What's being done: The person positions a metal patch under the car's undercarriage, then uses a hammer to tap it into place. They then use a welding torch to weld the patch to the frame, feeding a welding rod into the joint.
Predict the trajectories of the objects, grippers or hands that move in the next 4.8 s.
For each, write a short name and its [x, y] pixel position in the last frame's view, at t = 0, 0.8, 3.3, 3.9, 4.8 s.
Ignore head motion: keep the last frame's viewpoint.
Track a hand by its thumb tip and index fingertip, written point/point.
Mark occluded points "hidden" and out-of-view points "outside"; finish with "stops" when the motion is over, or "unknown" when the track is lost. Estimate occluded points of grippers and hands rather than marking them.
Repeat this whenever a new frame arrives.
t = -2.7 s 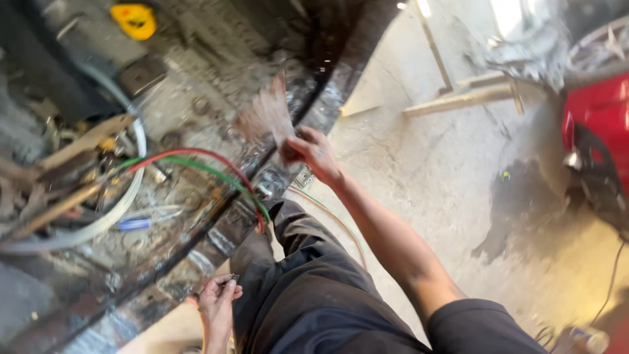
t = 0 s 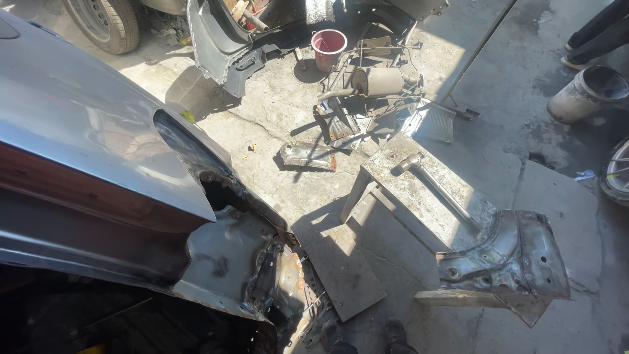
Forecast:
yellow-handled hammer: hidden hidden hidden outside [412, 290]
small metal patch: hidden outside hidden hidden [452, 231]
left hand: [266, 342]/[267, 337] outside outside outside [439, 323]/[423, 303]
right hand: [425, 336]/[424, 331] outside/[434, 350] outside [379, 353]/[377, 353] [448, 226]/[446, 226]

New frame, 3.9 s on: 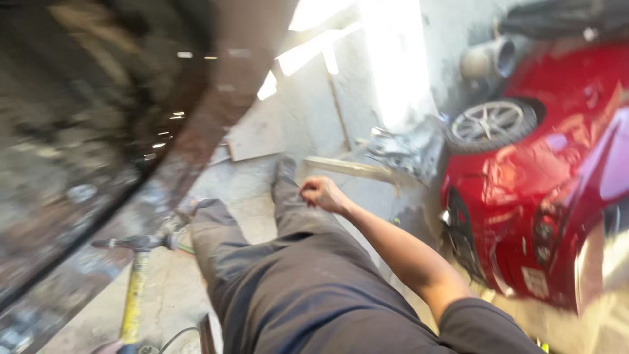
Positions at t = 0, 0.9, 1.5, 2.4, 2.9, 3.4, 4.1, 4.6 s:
yellow-handled hammer: [136, 290] [368, 143] [367, 138] [271, 220] [238, 256] [193, 324] outside [4, 191]
small metal patch: hidden [395, 114] [343, 157] [201, 278] hidden hidden outside hidden
left hand: [136, 330]/[127, 301] [376, 180]/[367, 162] [375, 174]/[366, 156] [227, 275]/[225, 272] [22, 278]/[10, 269] unknown
right hand: [305, 191]/[302, 192] [395, 108]/[393, 107] [353, 145]/[341, 153] [284, 231]/[283, 226] [250, 272]/[248, 266] [191, 347]/[195, 338] outside [17, 213]/[15, 193]

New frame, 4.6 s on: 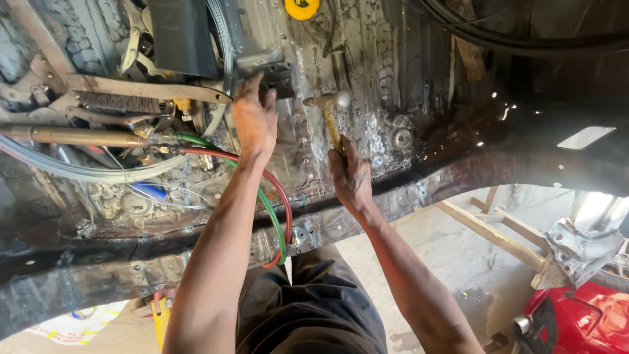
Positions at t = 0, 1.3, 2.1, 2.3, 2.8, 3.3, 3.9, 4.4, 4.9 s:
yellow-handled hammer: [334, 133] [315, 110] [306, 112] [312, 108] [309, 108] [348, 150] [309, 116] [316, 107] [323, 108]
left hand: [273, 88]/[263, 72] [280, 131]/[268, 102] [280, 134]/[265, 103] [278, 132]/[264, 97] [279, 128]/[264, 98] [277, 92]/[273, 79] [278, 136]/[276, 122] [282, 134]/[272, 108] [286, 138]/[272, 105]
right hand: [332, 152]/[337, 137] [320, 125]/[323, 97] [310, 130]/[314, 99] [314, 126]/[319, 96] [317, 120]/[322, 90] [342, 168]/[353, 143] [319, 134]/[319, 105] [324, 126]/[325, 98] [323, 129]/[325, 101]

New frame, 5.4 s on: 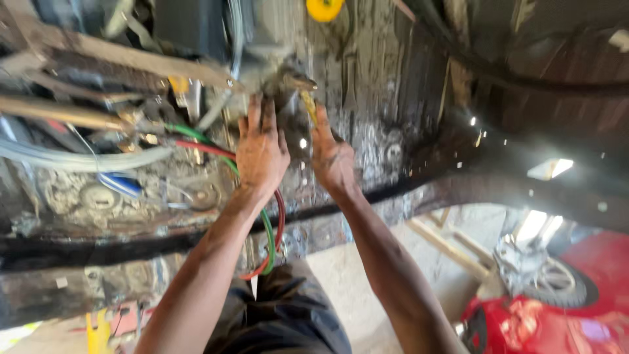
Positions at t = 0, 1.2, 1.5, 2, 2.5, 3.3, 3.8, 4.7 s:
yellow-handled hammer: [312, 110] [328, 133] [309, 112] [313, 109] [318, 109] [366, 117] [365, 127] [365, 127]
brass welding torch with red and green hoses: [59, 112] [59, 112] [59, 112] [59, 112] [59, 112] [59, 112] [56, 101] [227, 241]
blue lighter: [120, 184] [120, 184] [120, 184] [120, 184] [120, 184] [120, 184] [104, 173] [167, 313]
left hand: [278, 137]/[266, 97] [268, 108]/[272, 93] [268, 137]/[271, 119] [268, 134]/[266, 111] [272, 148]/[275, 107] [245, 229]/[246, 216] [125, 162]/[96, 157] [194, 297]/[214, 268]
right hand: [316, 133]/[324, 104] [328, 154]/[338, 130] [314, 136]/[319, 108] [317, 132]/[323, 103] [318, 132]/[325, 104] [361, 140]/[364, 111] [139, 123]/[139, 79] [252, 309]/[265, 284]

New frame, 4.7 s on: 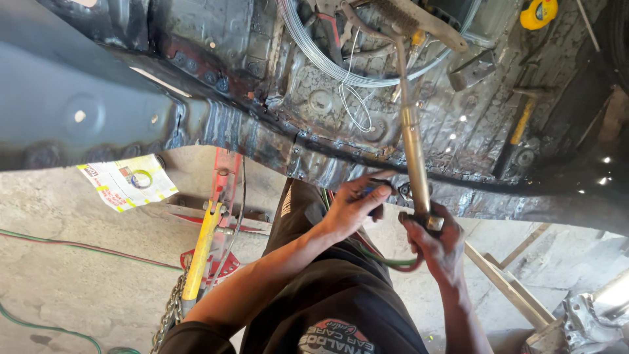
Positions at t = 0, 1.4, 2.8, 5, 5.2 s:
brass welding torch with red and green hoses: [415, 162] [463, 262] [443, 277] [458, 183] [490, 222]
blue lighter: [370, 190] [426, 313] [444, 189] [495, 284] [554, 344]
left hand: [381, 191]/[390, 181] [438, 308]/[435, 302] [402, 157]/[414, 177] [480, 212]/[475, 221] [549, 260]/[537, 255]
right hand: [407, 221]/[414, 211] [433, 312]/[468, 282] outside/[462, 311] outside outside

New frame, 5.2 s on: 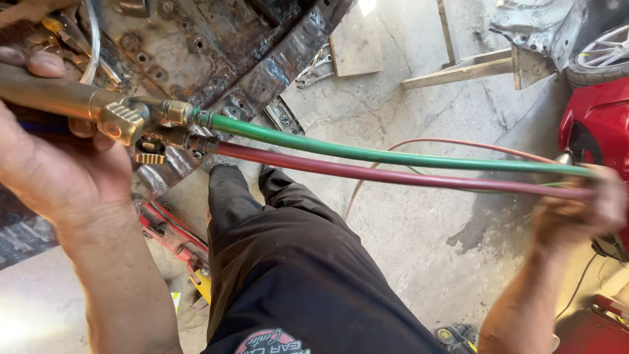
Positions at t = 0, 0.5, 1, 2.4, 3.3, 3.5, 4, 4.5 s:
brass welding torch with red and green hoses: [44, 93] [272, 95] [223, 93] [299, 18] [243, 49] [214, 77] [227, 106] [228, 98]
blue lighter: [41, 128] [124, 112] [164, 105] hidden [153, 79] stops
left hand: outside/[44, 75] [280, 92]/[278, 86] [191, 87]/[218, 88] [156, 21]/[149, 19] [97, 157]/[91, 151] [37, 195]/[40, 192] [59, 197]/[63, 194] [52, 194]/[58, 196]
right hand: [571, 181]/[560, 179] [301, 125]/[298, 100] [289, 149]/[277, 99] [368, 35]/[337, 17] [300, 62]/[275, 49] [266, 93]/[243, 77] [268, 139]/[252, 114] [272, 132]/[254, 112]

